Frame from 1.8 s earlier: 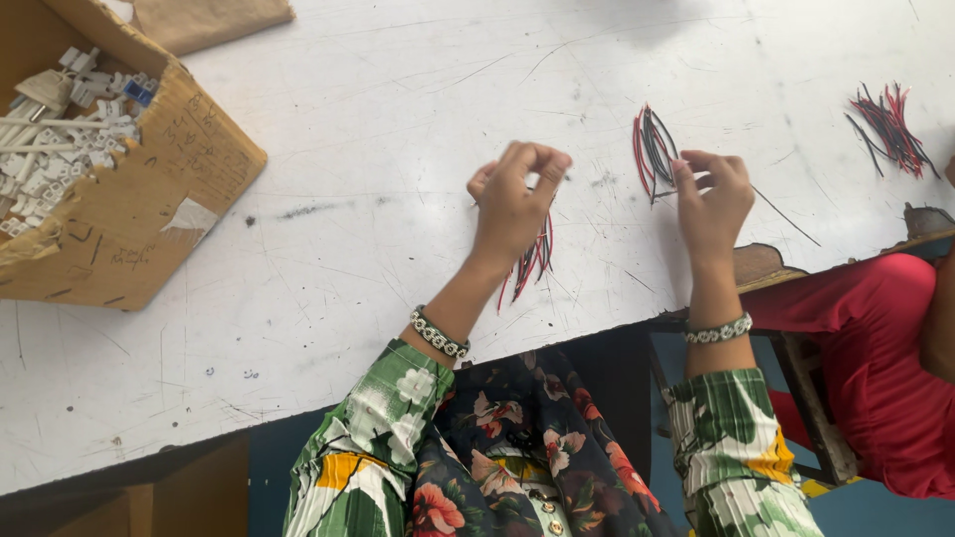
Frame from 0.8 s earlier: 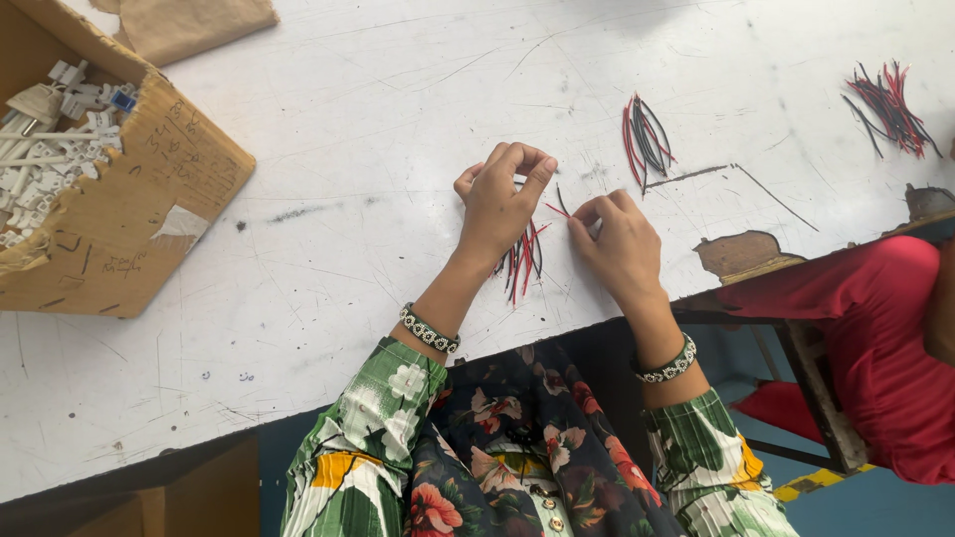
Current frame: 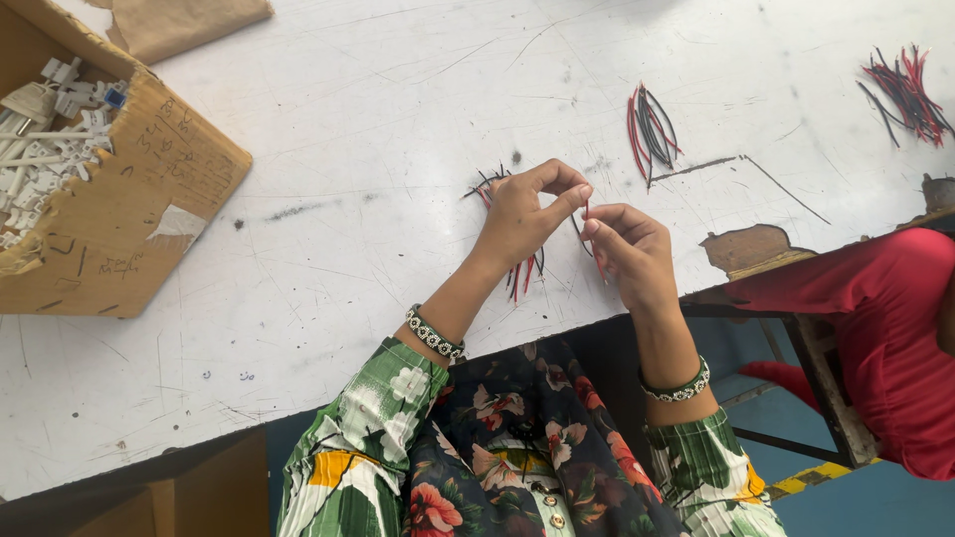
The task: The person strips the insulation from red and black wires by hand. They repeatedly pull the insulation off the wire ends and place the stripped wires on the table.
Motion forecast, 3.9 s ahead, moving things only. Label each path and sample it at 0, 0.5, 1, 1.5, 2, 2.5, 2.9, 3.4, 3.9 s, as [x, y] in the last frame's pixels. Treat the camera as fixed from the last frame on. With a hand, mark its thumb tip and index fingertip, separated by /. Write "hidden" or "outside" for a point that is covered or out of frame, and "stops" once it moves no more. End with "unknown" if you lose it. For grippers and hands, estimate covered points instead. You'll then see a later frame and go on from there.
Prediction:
short red wire: [592, 239] [584, 247] [589, 256] [595, 253] [601, 266] [605, 258] stops
left hand: [588, 191]/[584, 191] [592, 199]/[589, 203] [593, 197]/[590, 202] [600, 211]/[597, 214] [599, 206]/[596, 211] [599, 206]/[596, 213] [600, 205]/[597, 212] [599, 203]/[592, 210] [598, 200]/[590, 203]
right hand: [591, 224]/[586, 223] [583, 239]/[587, 246] [597, 243]/[584, 250] [588, 257]/[600, 264] [612, 247]/[595, 256] [608, 256]/[609, 264] [621, 252]/[605, 253] [602, 258]/[609, 266] [602, 256]/[593, 259]

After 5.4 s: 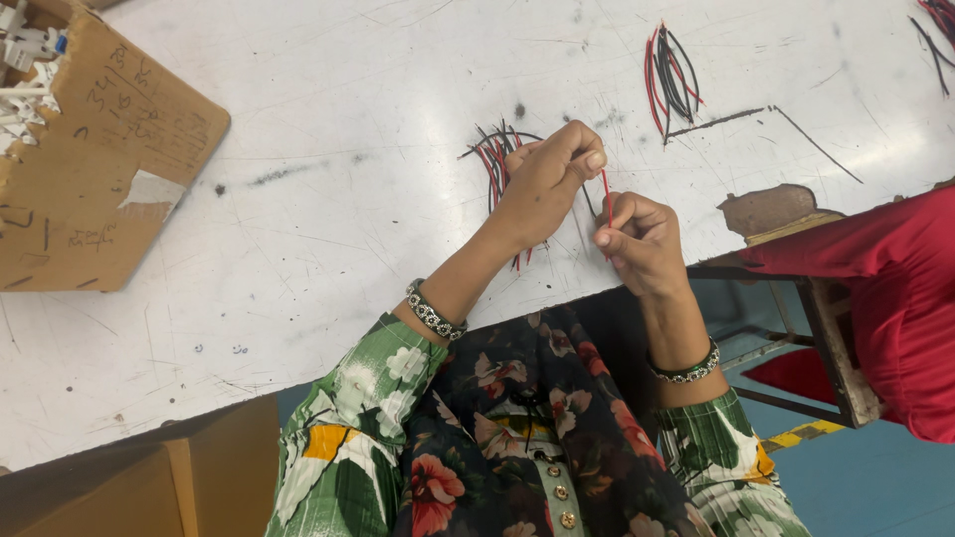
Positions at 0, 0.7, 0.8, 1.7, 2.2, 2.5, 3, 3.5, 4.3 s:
short red wire: [609, 221] [605, 218] [603, 218] [643, 196] [698, 193] [696, 194] [695, 173] [681, 157] [685, 174]
left hand: [597, 156]/[598, 167] [599, 156]/[597, 166] [599, 154]/[597, 165] [590, 132]/[583, 140] [629, 218]/[625, 216] [626, 224]/[617, 221] [631, 208]/[619, 206] [634, 207]/[626, 207] [625, 203]/[625, 207]
right hand: [597, 233]/[616, 237] [585, 238]/[613, 234] [583, 239]/[612, 234] [613, 214]/[629, 221] [688, 196]/[678, 204] [684, 193]/[676, 207] [645, 194]/[656, 191] [654, 194]/[657, 173] [655, 193]/[662, 169]

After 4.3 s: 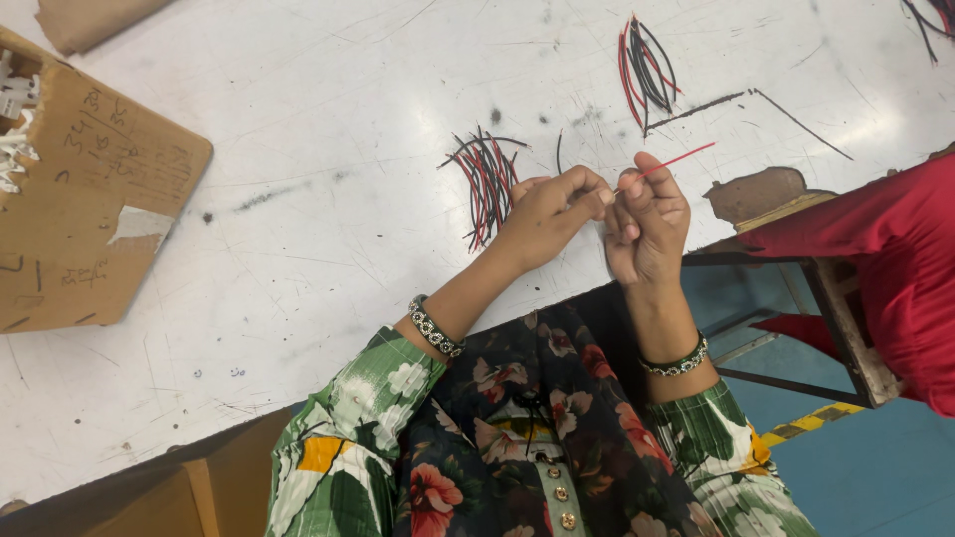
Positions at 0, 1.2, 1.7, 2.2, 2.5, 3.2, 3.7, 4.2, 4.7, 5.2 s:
short red wire: [664, 164] [662, 60] hidden hidden hidden hidden hidden hidden hidden hidden
short black wire: [558, 155] [558, 155] [558, 155] [571, 180] [579, 184] [572, 219] [568, 256] [578, 255] [576, 241] [582, 260]
left hand: [606, 197]/[607, 202] [577, 156]/[572, 149] [567, 144]/[561, 139] [556, 134]/[547, 131] [556, 137]/[549, 134] [579, 165]/[579, 161] [598, 196]/[597, 194] [579, 200]/[586, 195] [573, 196]/[575, 197] [583, 202]/[573, 205]
right hand: [635, 186]/[641, 161] [686, 75]/[689, 70] [661, 90]/[661, 82] [578, 189]/[582, 172] [590, 188]/[593, 173] [582, 223]/[586, 208] [581, 223]/[571, 225] [588, 226]/[576, 226] [583, 221]/[576, 222] [575, 238]/[584, 237]

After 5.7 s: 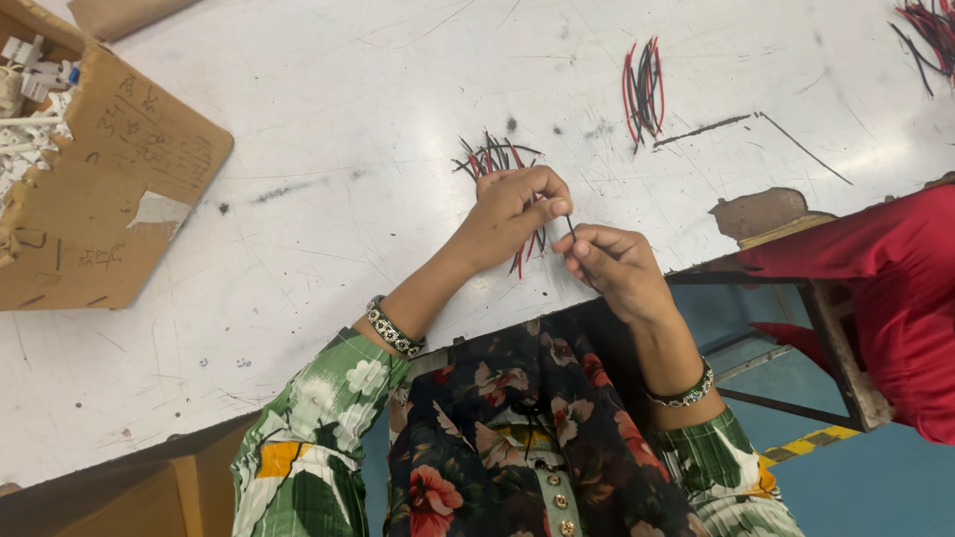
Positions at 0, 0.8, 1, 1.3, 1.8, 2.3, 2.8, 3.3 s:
short black wire: [577, 254] [576, 271] [581, 253] [574, 259] [580, 248] [578, 241] [557, 248] [565, 249]
left hand: [572, 204]/[561, 211] [568, 205]/[560, 211] [562, 195]/[554, 205] [558, 197]/[553, 206] [555, 193]/[549, 201] [555, 194]/[549, 204] [548, 184]/[544, 194] [559, 193]/[555, 191]
right hand: [581, 245]/[563, 248] [560, 252]/[582, 262] [585, 235]/[566, 253] [569, 249]/[571, 261] [588, 235]/[561, 248] [575, 247]/[574, 255] [549, 251]/[554, 257] [557, 247]/[562, 255]

